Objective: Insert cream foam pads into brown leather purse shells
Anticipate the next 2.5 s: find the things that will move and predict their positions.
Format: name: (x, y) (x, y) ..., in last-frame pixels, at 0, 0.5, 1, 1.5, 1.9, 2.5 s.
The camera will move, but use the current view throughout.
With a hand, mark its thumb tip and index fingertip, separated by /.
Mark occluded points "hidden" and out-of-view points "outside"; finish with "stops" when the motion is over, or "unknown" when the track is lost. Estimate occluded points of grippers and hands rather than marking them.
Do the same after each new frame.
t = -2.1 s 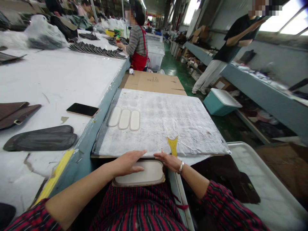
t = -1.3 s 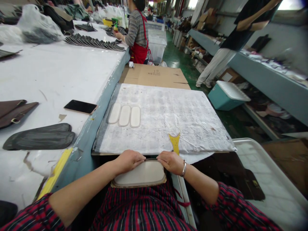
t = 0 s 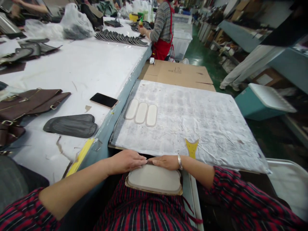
brown leather purse shell with cream pad: (154, 179) (143, 171) (148, 175) (154, 181) stops
right hand: (154, 163)/(145, 166) (142, 163)/(140, 168) (152, 165)/(148, 162) (178, 206)/(175, 202) (178, 201)/(177, 200) (180, 191)/(177, 183)

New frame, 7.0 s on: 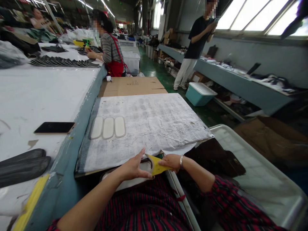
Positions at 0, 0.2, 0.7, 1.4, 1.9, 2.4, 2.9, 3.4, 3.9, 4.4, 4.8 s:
brown leather purse shell with cream pad: (129, 178) (129, 176) (121, 178) (122, 182) (121, 179) (124, 181) (126, 179) (128, 179) (125, 181) (122, 186) (122, 184)
yellow Y-shaped plastic tool: (159, 165) (158, 164) (154, 163) (158, 175) (152, 169) (154, 178) (117, 166) (109, 171) (140, 182) outside outside
left hand: (150, 176)/(144, 148) (149, 177)/(144, 149) (146, 187)/(145, 158) (151, 198)/(148, 158) (148, 185)/(144, 153) (105, 182)/(100, 163) (83, 183)/(106, 169) (96, 183)/(103, 176) (99, 182)/(107, 172) (89, 189)/(103, 177) (87, 176)/(106, 171)
right hand: (158, 163)/(165, 169) (154, 158)/(158, 161) (149, 155)/(154, 160) (155, 163)/(159, 168) (153, 158)/(155, 163) (157, 164)/(161, 168) (108, 162)/(120, 160) (96, 178)/(109, 172) (145, 175)/(147, 176) (103, 219)/(111, 215) (85, 218)/(90, 219)

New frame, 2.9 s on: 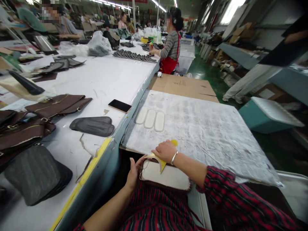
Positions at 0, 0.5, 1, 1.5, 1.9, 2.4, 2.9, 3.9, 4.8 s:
brown leather purse shell with cream pad: (165, 175) (168, 177) (164, 176) (163, 179) (164, 177) (165, 177) (167, 174) (164, 178) (168, 183)
yellow Y-shaped plastic tool: (163, 159) (156, 162) (192, 190) (147, 214) (129, 202) (136, 207) (136, 205) (130, 202) (150, 209)
left hand: (133, 158)/(147, 155) (142, 164)/(146, 161) (145, 165)/(149, 159) (139, 167)/(147, 162) (138, 155)/(150, 158) (141, 185)/(146, 169) (145, 162)/(147, 165) (142, 158)/(152, 159) (152, 163)/(154, 162)
right hand: (152, 151)/(159, 154) (142, 160)/(149, 159) (189, 184)/(188, 186) (144, 199)/(148, 199) (132, 188)/(132, 190) (137, 192)/(136, 195) (137, 190)/(137, 194) (135, 189)/(134, 190) (151, 195)/(149, 200)

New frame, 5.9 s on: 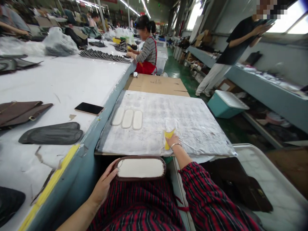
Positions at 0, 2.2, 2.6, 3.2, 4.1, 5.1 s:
brown leather purse shell with cream pad: (141, 169) (147, 167) (147, 167) (147, 167) hidden hidden
oval brown leather panel with grey back: (51, 135) (47, 134) (4, 131) (146, 178) (144, 168) (143, 169)
left hand: (117, 169)/(119, 158) (89, 134)/(81, 121) (7, 126)/(6, 122) (114, 168)/(113, 179) (119, 164)/(112, 171) (116, 166)/(112, 171)

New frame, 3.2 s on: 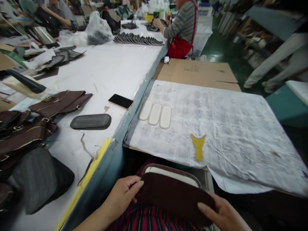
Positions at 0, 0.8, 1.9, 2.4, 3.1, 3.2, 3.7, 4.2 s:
brown leather purse shell with cream pad: (172, 173) hidden hidden hidden hidden hidden (171, 190) (169, 191)
oval brown leather panel with grey back: (176, 198) (171, 184) (169, 188) (167, 193) (169, 189) (169, 188) (177, 184) (180, 183)
left hand: (143, 181)/(141, 191) (148, 175)/(140, 180) (144, 175)/(140, 180) (144, 177)/(139, 181) (144, 176)/(140, 180) (144, 175)/(140, 179) (157, 187)/(155, 176) (169, 199)/(170, 183)
right hand: (197, 203)/(189, 195) (193, 185)/(185, 180) (194, 187)/(188, 185) (192, 191)/(190, 192) (191, 188)/(188, 185) (191, 188)/(188, 184) (193, 187)/(190, 181) (195, 187)/(190, 179)

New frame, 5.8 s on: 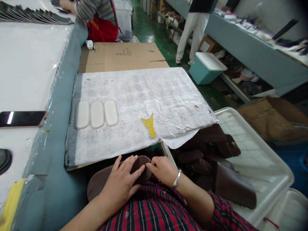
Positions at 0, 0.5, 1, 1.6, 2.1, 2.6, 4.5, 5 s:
brown leather purse shell with cream pad: hidden hidden hidden hidden hidden (118, 191) hidden outside
oval brown leather panel with grey back: (119, 176) (120, 178) (120, 177) (120, 176) (120, 179) (117, 183) hidden outside
left hand: (137, 182)/(145, 166) (137, 184)/(144, 168) (135, 183)/(139, 163) (141, 185)/(144, 167) (135, 191)/(143, 182) (103, 204)/(82, 186) unknown
right hand: (148, 162)/(154, 170) (149, 167)/(153, 176) (146, 171)/(151, 180) (149, 168)/(153, 175) (152, 168)/(157, 174) (137, 188)/(135, 162) unknown

